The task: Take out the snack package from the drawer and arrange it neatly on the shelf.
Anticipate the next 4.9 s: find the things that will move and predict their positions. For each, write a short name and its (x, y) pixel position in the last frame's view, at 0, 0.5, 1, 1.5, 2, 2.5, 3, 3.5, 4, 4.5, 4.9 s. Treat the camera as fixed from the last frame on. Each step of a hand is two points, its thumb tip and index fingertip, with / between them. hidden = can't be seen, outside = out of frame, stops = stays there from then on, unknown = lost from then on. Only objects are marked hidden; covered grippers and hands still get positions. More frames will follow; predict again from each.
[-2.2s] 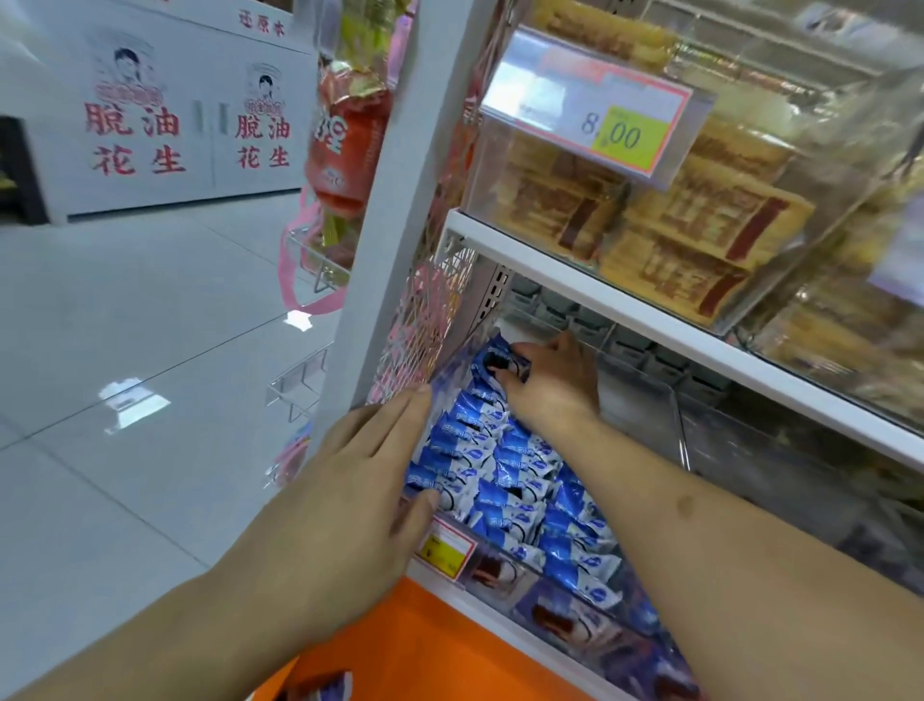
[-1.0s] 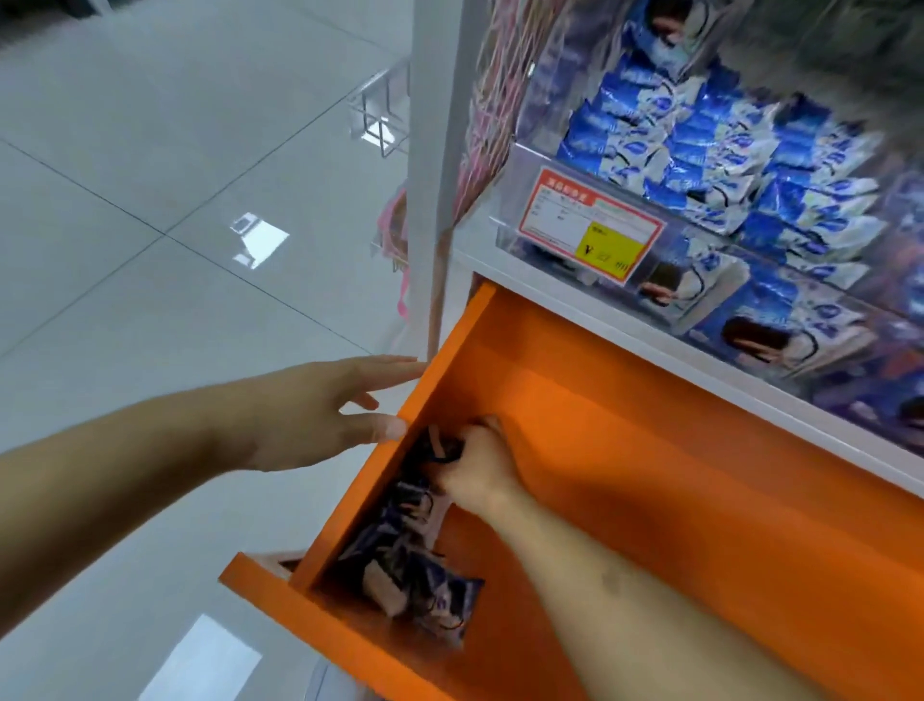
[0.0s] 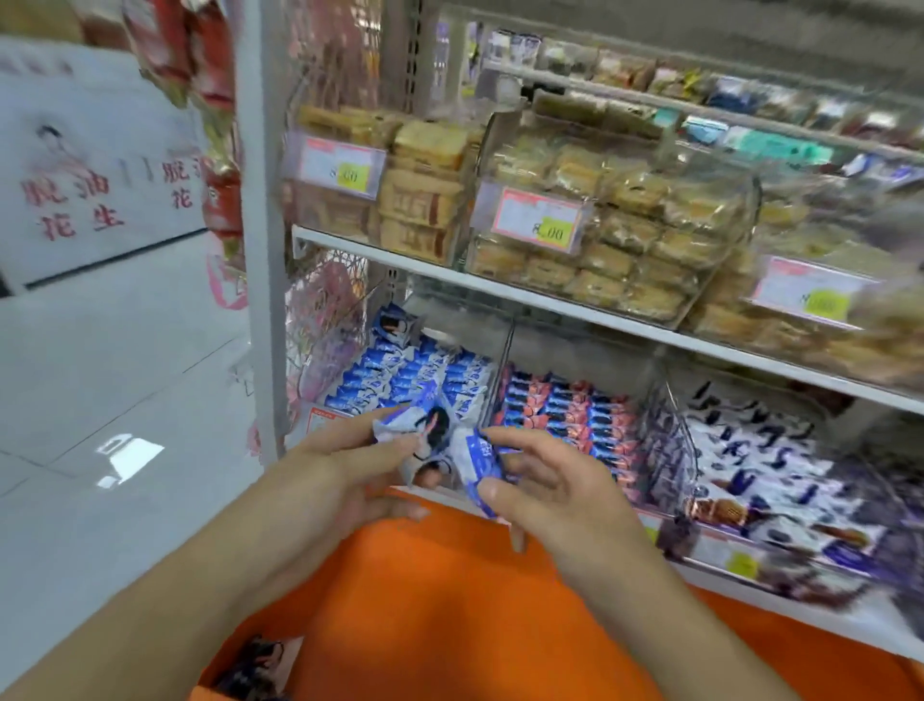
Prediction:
pair of blue cookie packs: (440, 444) (517, 453) (510, 456) (485, 448) (462, 442) (422, 327) (431, 334) (426, 336) (433, 341) stops
left hand: (435, 467)/(442, 435) (470, 471)/(470, 429) (474, 488)/(467, 444) (488, 497)/(485, 442) (468, 462)/(465, 420) (333, 375)/(326, 317) (319, 377)/(311, 313) (320, 382)/(309, 315) (289, 414)/(291, 369) (248, 587)/(288, 508) (248, 594)/(290, 508)
right hand: (478, 484)/(480, 440) (556, 470)/(538, 453) (538, 466)/(542, 438) (497, 451)/(517, 463) (468, 457)/(462, 437) (409, 333)/(434, 319) (424, 343)/(437, 319) (422, 343)/(435, 313) (359, 430)/(360, 398) (280, 666)/(284, 608) (258, 684)/(262, 640)

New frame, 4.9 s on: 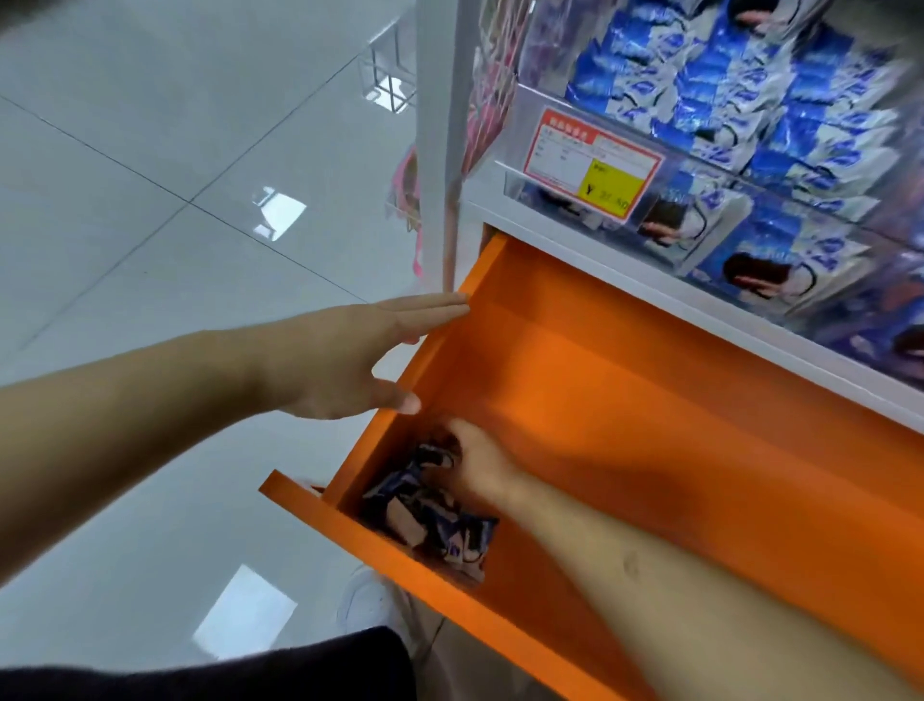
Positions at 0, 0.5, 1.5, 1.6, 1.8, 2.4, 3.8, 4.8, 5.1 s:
pair of blue cookie packs: (437, 455) (496, 456) hidden hidden hidden hidden hidden outside outside
right hand: (424, 479)/(424, 434) (483, 468)/(491, 428) unknown

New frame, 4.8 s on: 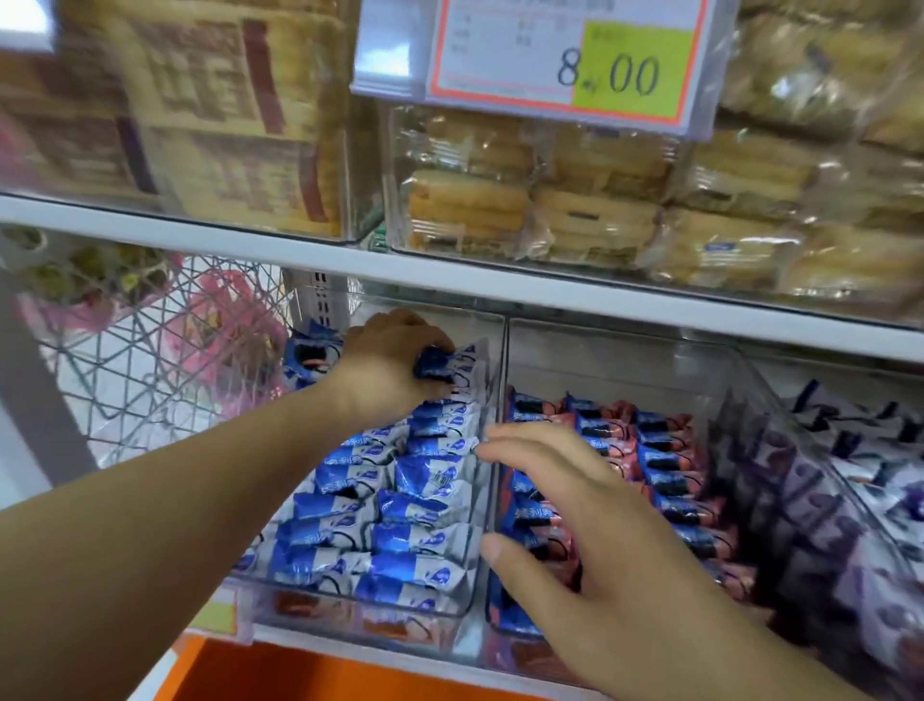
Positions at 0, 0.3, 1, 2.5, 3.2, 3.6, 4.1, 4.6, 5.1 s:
left hand: (456, 388)/(453, 348) (461, 380)/(465, 341) (470, 374)/(472, 352) outside outside outside unknown
right hand: (474, 545)/(460, 448) (473, 543)/(460, 443) (475, 545)/(462, 448) outside outside outside unknown

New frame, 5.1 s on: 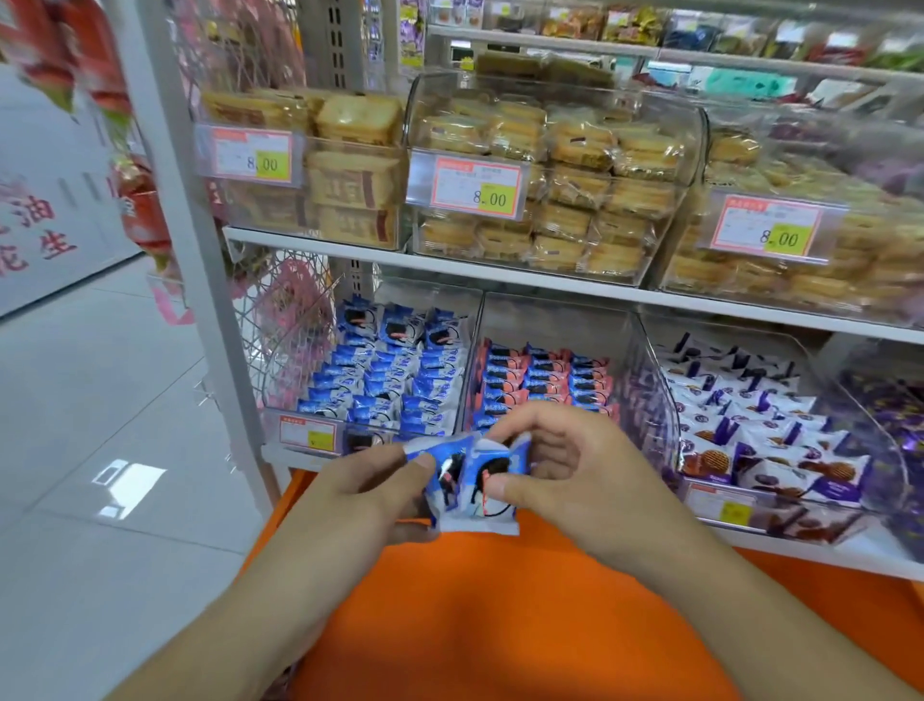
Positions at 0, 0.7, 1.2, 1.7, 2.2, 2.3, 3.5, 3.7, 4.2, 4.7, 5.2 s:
pair of blue cookie packs: (471, 481) (426, 450) (348, 325) (353, 333) (352, 331) (348, 331) hidden hidden (349, 339) stops
pair of blue cookie packs: hidden hidden hidden hidden hidden hidden outside outside (311, 668) (359, 472) (443, 437)
left hand: (434, 459)/(456, 474) (424, 445)/(437, 431) (290, 382)/(270, 320) (280, 386)/(264, 323) (285, 393)/(258, 327) (281, 396)/(257, 330) (209, 647)/(268, 531) (207, 648)/(267, 536) (223, 631)/(275, 534) (344, 487)/(359, 465) (427, 486)/(414, 429)
right hand: (485, 490)/(491, 447) (430, 481)/(441, 440) (340, 335)/(359, 310) (344, 333)/(354, 317) (333, 340)/(352, 314) (331, 342)/(348, 314) outside outside (300, 662)/(302, 653) (398, 433)/(385, 415) (492, 445)/(496, 413)

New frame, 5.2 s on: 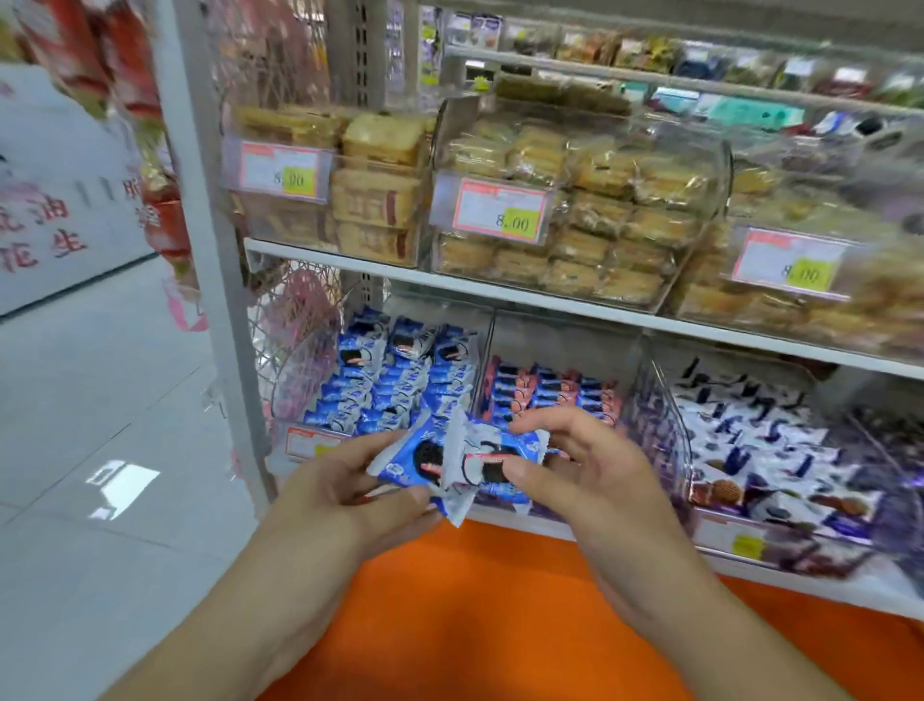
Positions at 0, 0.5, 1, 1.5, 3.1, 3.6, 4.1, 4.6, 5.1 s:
pair of blue cookie packs: (459, 461) (453, 465) (451, 499) (427, 459) (397, 355) stops
single blue cookie pack: outside outside outside outside outside outside outside (337, 580) (407, 419)
left hand: (441, 511)/(428, 450) (409, 463)/(417, 443) (437, 488)/(456, 476) (417, 447)/(424, 431) (303, 410)/(278, 337) (274, 555)/(266, 453) (229, 664)/(271, 539) (352, 563)/(359, 527) (402, 422)/(399, 405)
right hand: (508, 470)/(514, 438) (487, 471)/(500, 428) (461, 491)/(470, 441) (423, 467)/(434, 425) (376, 355)/(390, 327) (339, 677)/(328, 642) outside (348, 603)/(358, 554) (436, 428)/(432, 398)

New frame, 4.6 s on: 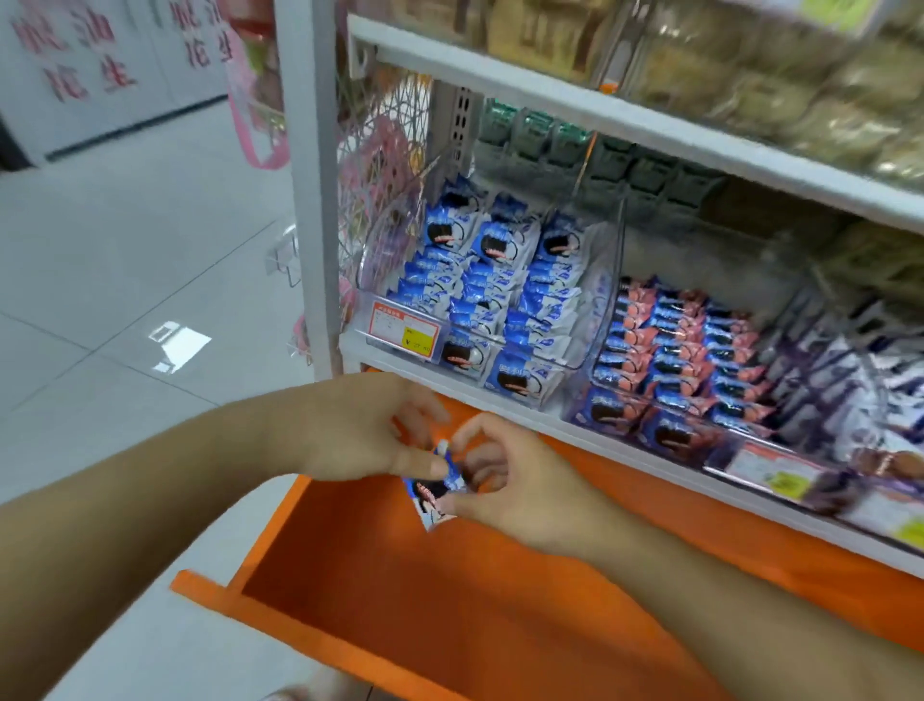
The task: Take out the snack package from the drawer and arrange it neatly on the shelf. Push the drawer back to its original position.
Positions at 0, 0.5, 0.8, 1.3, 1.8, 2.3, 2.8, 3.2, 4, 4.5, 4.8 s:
single blue cookie pack: (436, 486) (556, 311) (575, 231) (567, 248) (579, 257) (578, 257) (568, 258) stops
orange drawer: (534, 578) (534, 578) (534, 578) (534, 578) (534, 578) (534, 578) (534, 578) (646, 613) (624, 542) (632, 523) (647, 527)
left hand: (459, 471)/(456, 430) (541, 314)/(543, 290) (561, 230)/(560, 211) (554, 255)/(555, 231) (561, 261)/(593, 232) (565, 257)/(593, 213) (594, 432)/(612, 371) outside (569, 543)/(594, 498) (588, 541)/(592, 462) (590, 543)/(588, 459)
right hand: (438, 508)/(452, 459) (585, 328)/(588, 287) (604, 324)/(599, 265) (601, 326)/(598, 271) (603, 326)/(598, 274) (608, 325)/(602, 270) (707, 504)/(697, 443) outside (758, 594)/(747, 550) (736, 616)/(760, 544) (757, 609)/(776, 535)

